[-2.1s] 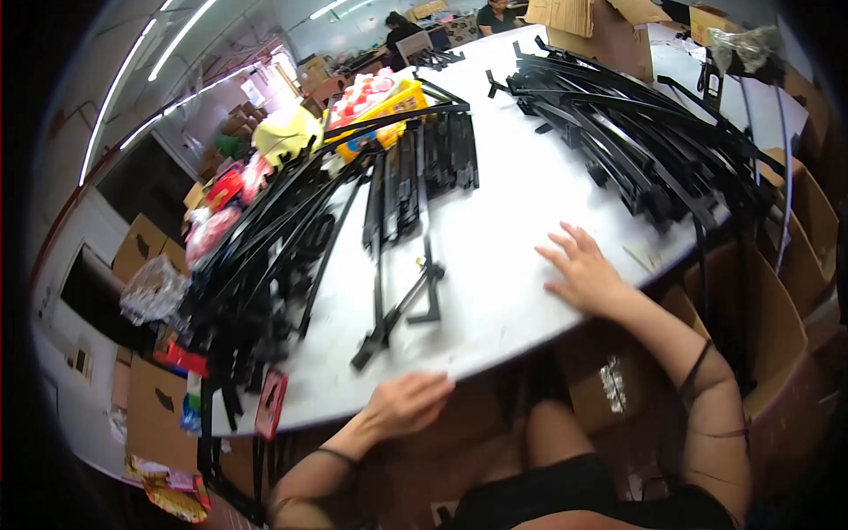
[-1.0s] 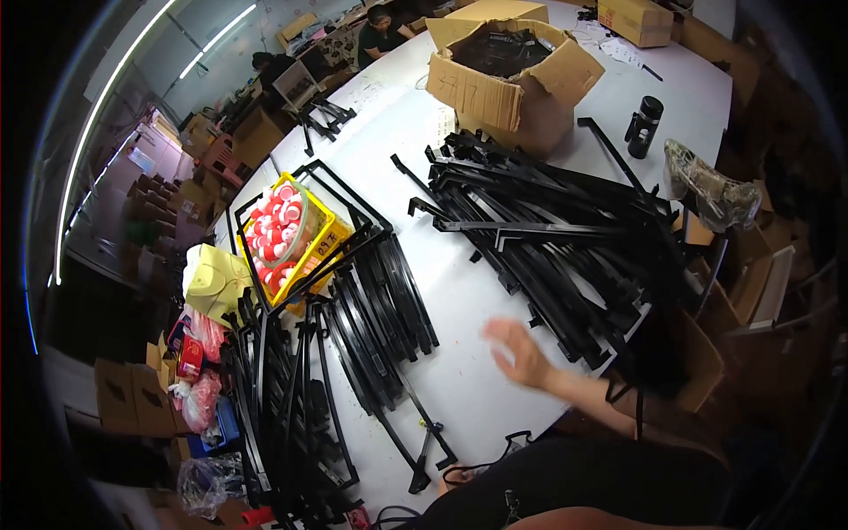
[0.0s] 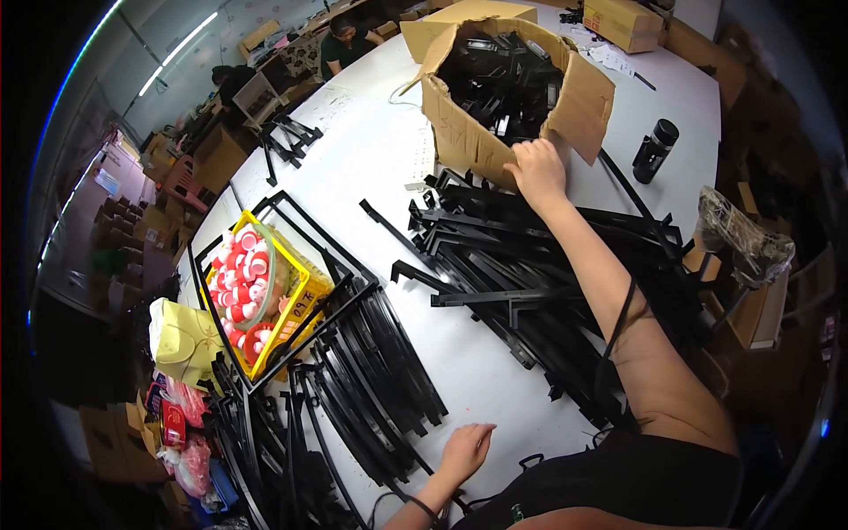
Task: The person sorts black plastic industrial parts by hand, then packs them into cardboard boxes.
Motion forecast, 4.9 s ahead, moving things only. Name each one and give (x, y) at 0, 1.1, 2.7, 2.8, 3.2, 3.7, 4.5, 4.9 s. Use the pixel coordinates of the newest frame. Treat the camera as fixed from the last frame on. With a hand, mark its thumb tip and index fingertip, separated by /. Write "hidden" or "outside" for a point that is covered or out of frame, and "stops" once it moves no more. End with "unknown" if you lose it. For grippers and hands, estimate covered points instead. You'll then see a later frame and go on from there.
cardboard box marked 377, holding small black parts: (506, 99) (491, 165) (492, 156) (486, 158) (491, 155) (491, 153) (495, 164) (496, 163)
left hand: (489, 436)/(491, 428) (463, 257)/(461, 256) (460, 234)/(454, 225) (456, 240)/(451, 230) (462, 250)/(457, 242) (457, 259)/(453, 247) stops
right hand: (509, 166)/(517, 159) (538, 270)/(533, 260) (509, 267)/(505, 261) (516, 237)/(512, 230) (495, 114)/(525, 98) (467, 182)/(477, 146) (515, 123)/(501, 117) (480, 237)/(469, 230)

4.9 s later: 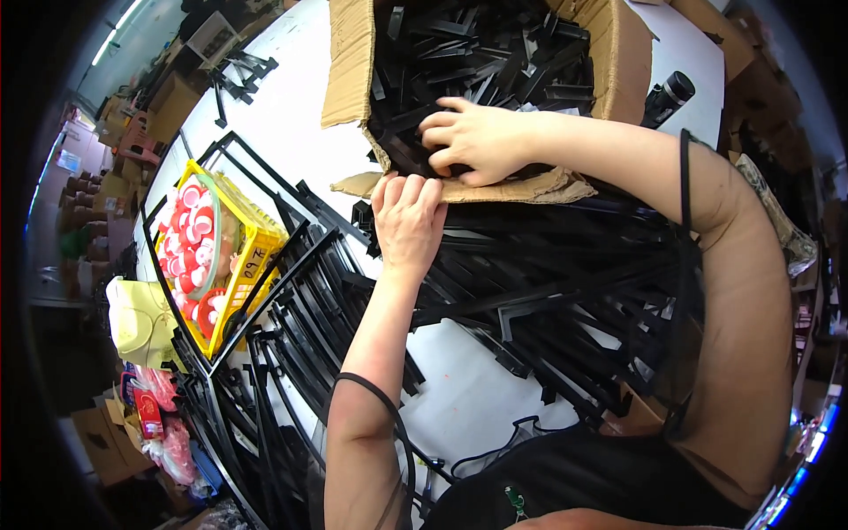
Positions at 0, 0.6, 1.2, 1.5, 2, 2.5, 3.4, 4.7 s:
cardboard box marked 377, holding small black parts: (480, 90) (478, 92) (482, 90) (473, 94) (503, 97) (499, 103) (491, 77) (491, 77)
pile of long black plastic strips: (543, 291) (543, 291) (543, 291) (543, 291) (543, 291) (543, 291) (516, 260) (473, 233)
left hand: (440, 203)/(437, 189) (438, 199)/(434, 188) (441, 190)/(436, 182) (439, 196)/(433, 188) (448, 134)/(445, 111) (445, 133)/(448, 100) (511, 333)/(494, 322) (404, 218)/(383, 227)
right hand: (465, 177)/(450, 169) (498, 170)/(480, 161) (513, 64)/(504, 57) (549, 34)/(553, 5) (486, 337)/(470, 307) (522, 337)/(507, 311) (553, 164)/(572, 159) (465, 147)/(484, 156)

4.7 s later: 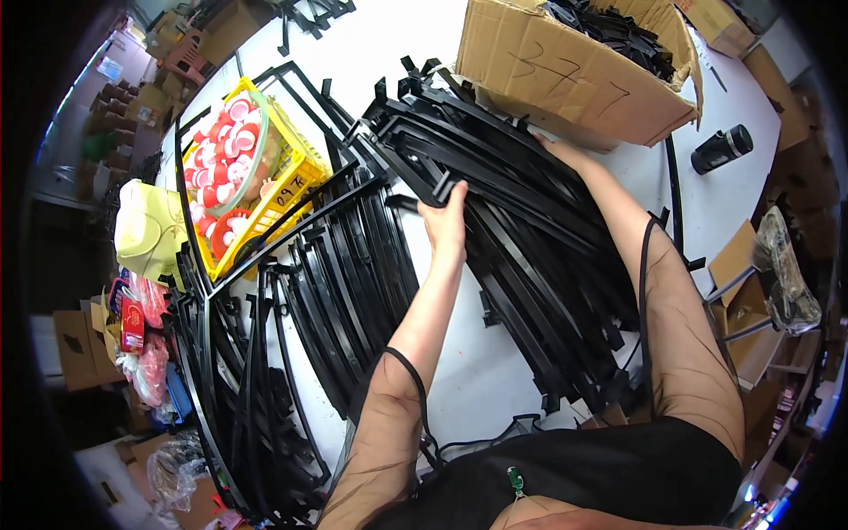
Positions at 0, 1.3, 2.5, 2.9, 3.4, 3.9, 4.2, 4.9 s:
single long black plastic strip: (674, 192) (701, 260) hidden hidden hidden hidden hidden hidden
pair of long black plastic strips: hidden (614, 378) (614, 378) (620, 380) (611, 408) (645, 369) (507, 200) hidden
left hand: (460, 184)/(433, 189) (448, 410)/(440, 391) (429, 464)/(425, 447) (425, 466)/(421, 447) (447, 461)/(446, 443) (452, 450)/(452, 431) (429, 451)/(424, 433) (527, 422)/(536, 408)
right hand: (528, 135)/(542, 149) (676, 240)/(668, 225) (645, 363)/(653, 344) (604, 387)/(634, 362) (605, 406)/(610, 397) (625, 369)/(636, 357) (360, 206)/(369, 165) (693, 361)/(709, 354)

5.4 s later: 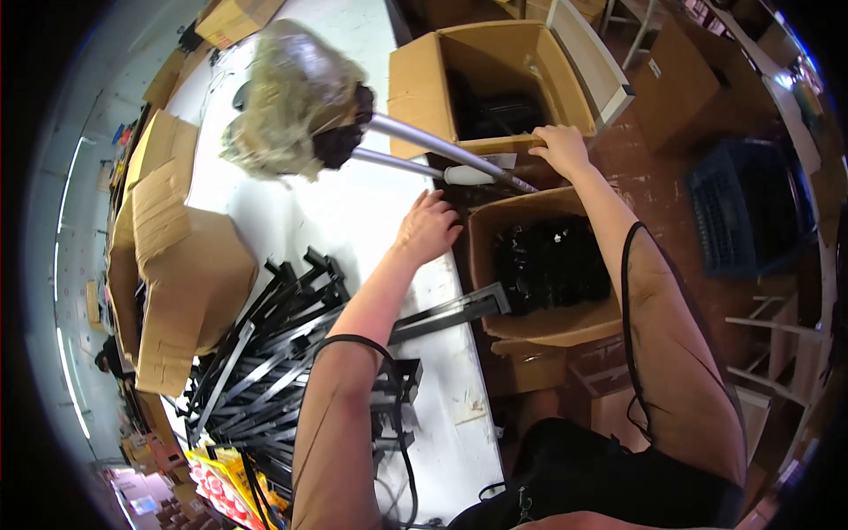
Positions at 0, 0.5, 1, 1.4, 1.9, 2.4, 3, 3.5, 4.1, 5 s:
pile of long black plastic strips: (278, 364) (278, 364) (278, 364) (278, 364) (278, 364) (278, 364) (278, 364) (280, 389) (267, 383) (273, 382)
pair of long black plastic strips: (437, 318) (437, 318) (437, 318) (437, 318) (404, 314) (397, 337) (398, 329) (397, 347) hidden hidden
open cardboard box with a side flap: (493, 90) (502, 105) (488, 100) (510, 113) stops
plastic-wrapped saddle on a metal frame: (294, 103) (248, 191) (250, 186) (282, 135) stops
left hand: (455, 229)/(453, 223) (442, 225)/(444, 215) (441, 226)/(438, 225) (493, 276)/(495, 247) outside (450, 524)/(439, 519) (427, 484)/(413, 477) (367, 452)/(374, 437) (299, 455)/(307, 439) (421, 475)/(414, 463)
right hand: (530, 151)/(534, 139) (531, 201)/(537, 191) (523, 174)/(528, 169) (529, 136)/(527, 120) (447, 306)/(437, 278) (455, 317)/(435, 299) (438, 306)/(433, 300) (385, 338)/(385, 333) (351, 349)/(351, 343) (351, 254)/(336, 262)

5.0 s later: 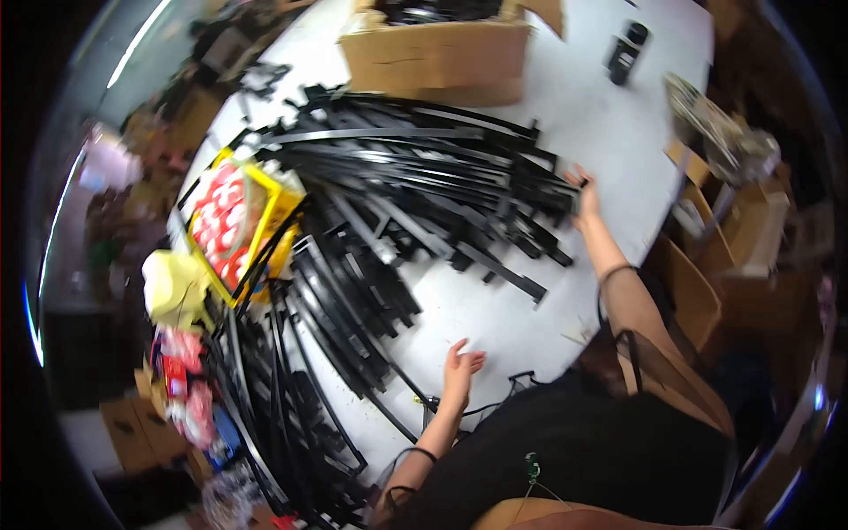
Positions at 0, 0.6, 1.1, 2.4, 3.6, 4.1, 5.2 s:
cardboard box marked 377, holding small black parts: (444, 46) (463, 17) (457, 37) (456, 62) (460, 29) (463, 26) (485, 42)
pile of long black plastic strips: (431, 172) (446, 179) stops
left hand: (474, 351)/(470, 337) (500, 342)/(503, 335) (481, 328)/(484, 319) (439, 88)/(427, 61) (497, 384)/(500, 372) (492, 378)/(496, 367) (495, 366)/(495, 349)
right hand: (597, 174)/(575, 165) (495, 48)/(496, 17) (494, 130)/(502, 126) (480, 180)/(492, 168) (464, 67)/(486, 45) (484, 97)/(490, 90) (667, 218)/(686, 203)

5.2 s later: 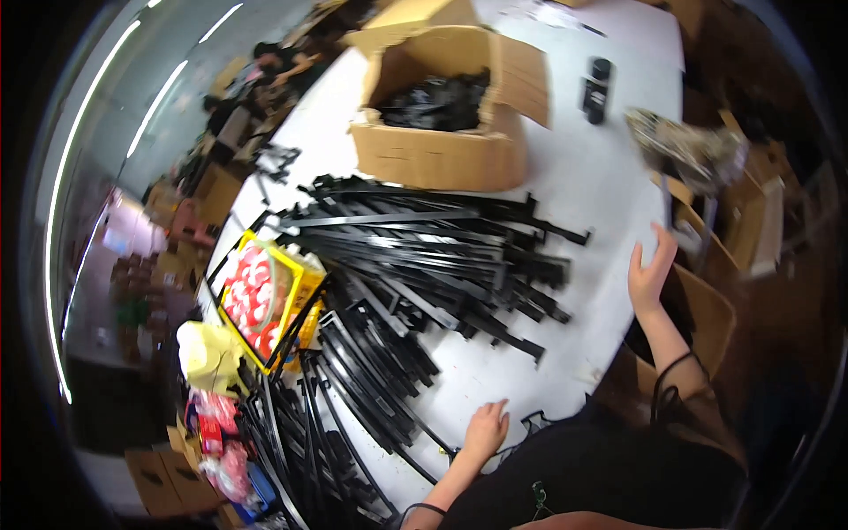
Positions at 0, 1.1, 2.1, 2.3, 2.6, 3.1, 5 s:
plastic-wrapped saddle on a metal frame: (686, 150) (717, 169) (839, 308) (839, 287) (841, 266) (836, 247) (752, 169)
right hand: (638, 244)/(652, 224) (730, 219)/(730, 219) (803, 299)/(794, 304) (801, 286)/(793, 291) (805, 277)/(799, 285) (800, 286)/(809, 279) (751, 231)/(756, 221)

